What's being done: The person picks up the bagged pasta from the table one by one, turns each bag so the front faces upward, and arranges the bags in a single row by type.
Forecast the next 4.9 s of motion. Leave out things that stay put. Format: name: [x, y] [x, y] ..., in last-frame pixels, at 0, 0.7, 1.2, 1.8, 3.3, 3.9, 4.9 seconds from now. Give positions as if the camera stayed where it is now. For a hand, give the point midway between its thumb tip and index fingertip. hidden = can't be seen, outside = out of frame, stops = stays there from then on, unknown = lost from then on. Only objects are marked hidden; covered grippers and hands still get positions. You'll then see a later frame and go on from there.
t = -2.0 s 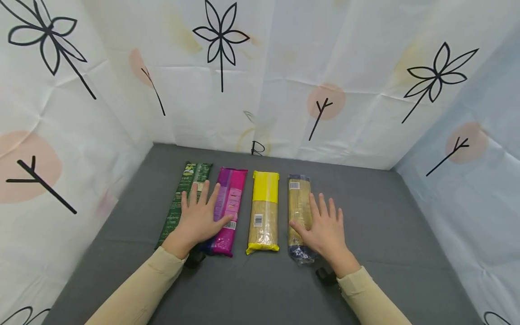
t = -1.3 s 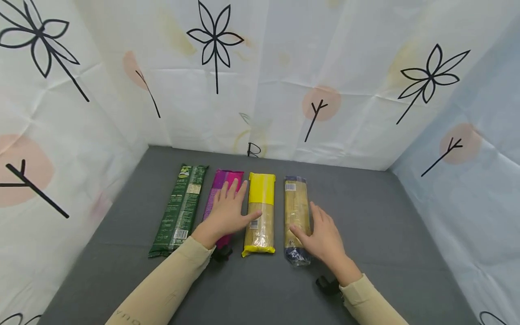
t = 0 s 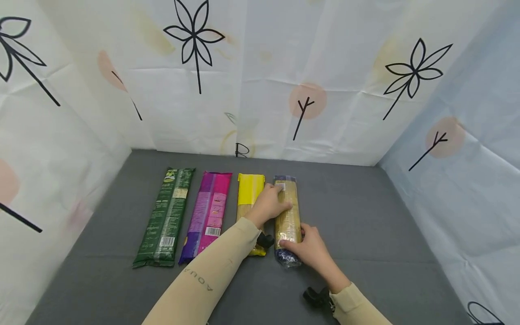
clear and blue spaghetti bag: [287, 219] [286, 218] [283, 217] [278, 207] [275, 210] [279, 213] [320, 198]
left hand: [286, 195] [287, 198] [283, 194] [271, 190] [265, 190] [270, 194] [317, 222]
right hand: [288, 234] [286, 231] [284, 227] [280, 226] [288, 222] [289, 224] [330, 206]

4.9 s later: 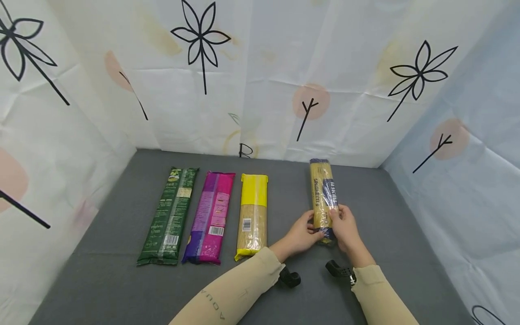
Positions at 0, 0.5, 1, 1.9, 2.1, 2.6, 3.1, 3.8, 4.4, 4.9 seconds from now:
left hand: [320, 223] [318, 224] [317, 224] [288, 212] [275, 206] [251, 192] [249, 179] [245, 180] [243, 179] [244, 169]
right hand: [333, 208] [330, 211] [330, 211] [313, 204] [299, 207] [275, 218] [260, 231] [258, 234] stops

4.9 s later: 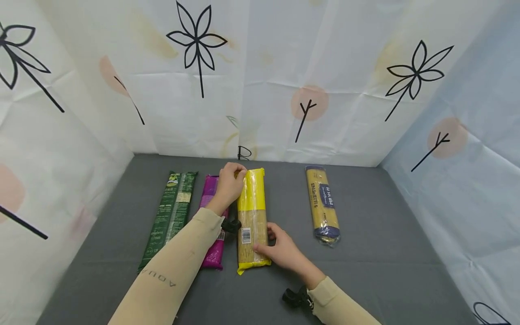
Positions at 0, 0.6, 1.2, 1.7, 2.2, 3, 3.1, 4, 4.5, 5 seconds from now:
yellow spaghetti bag: [253, 218] [256, 213] [261, 206] [259, 200] [257, 203] [256, 204] [256, 205] [252, 210] [249, 213] [253, 212]
left hand: [244, 172] [241, 167] [238, 171] [240, 174] [243, 183] [242, 186] [241, 187] [238, 185] [238, 184] [242, 183]
right hand: [255, 237] [261, 229] [272, 219] [273, 217] [270, 221] [269, 222] [269, 222] [269, 227] [262, 228] [263, 227]

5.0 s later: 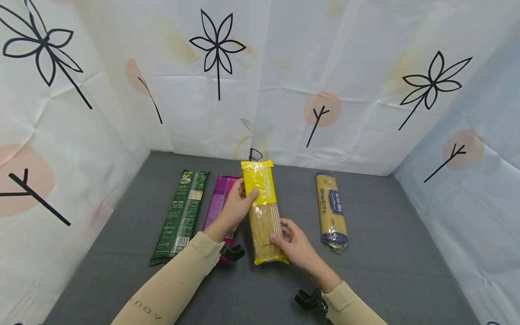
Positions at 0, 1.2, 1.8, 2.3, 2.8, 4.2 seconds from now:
yellow spaghetti bag: [263, 211] [295, 203] [295, 204] [295, 205] stops
left hand: [253, 184] [289, 221] [289, 223] [290, 223] [289, 223] [265, 197]
right hand: [272, 228] [302, 214] [300, 219] [301, 219] [300, 220] [285, 207]

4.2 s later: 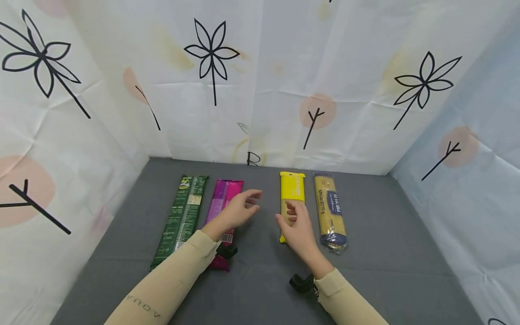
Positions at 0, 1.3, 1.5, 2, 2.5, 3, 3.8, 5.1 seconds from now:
pink and purple spaghetti bag: [218, 209] [218, 209] [222, 220] [224, 226] [224, 225] [223, 221] [233, 216] [243, 187]
left hand: [260, 200] [229, 186] [229, 187] [227, 188] [228, 188] [224, 179] [224, 171] [232, 162]
right hand: [280, 210] [219, 241] [220, 241] [231, 245] [231, 244] [231, 239] [242, 233] [258, 214]

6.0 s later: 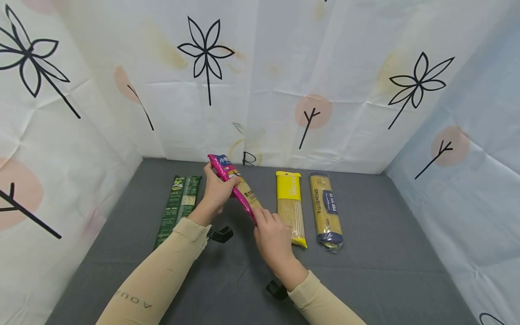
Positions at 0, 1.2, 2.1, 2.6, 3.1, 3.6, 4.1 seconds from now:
pink and purple spaghetti bag: [241, 192] [244, 209] [248, 205] stops
left hand: [225, 168] [236, 170] [240, 187] [243, 198] [239, 210] stops

